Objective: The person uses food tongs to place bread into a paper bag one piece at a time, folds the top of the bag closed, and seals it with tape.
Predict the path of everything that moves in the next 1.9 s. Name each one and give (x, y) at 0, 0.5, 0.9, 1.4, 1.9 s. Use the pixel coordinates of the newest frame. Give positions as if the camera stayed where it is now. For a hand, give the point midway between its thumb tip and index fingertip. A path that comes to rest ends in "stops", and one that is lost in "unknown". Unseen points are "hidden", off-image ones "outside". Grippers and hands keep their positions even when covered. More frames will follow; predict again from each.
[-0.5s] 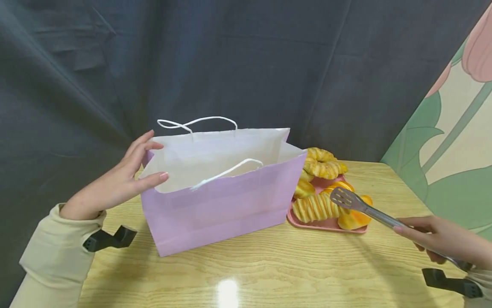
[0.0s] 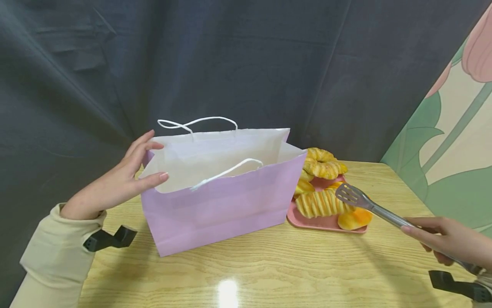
metal food tongs: (397, 222) (402, 219) (406, 215) (410, 210) (411, 205)
long ridged bread roll: (326, 203) (329, 199) (332, 194) (335, 186) (338, 176)
right hand: (410, 225) (415, 224) (419, 220) (425, 216) (427, 212)

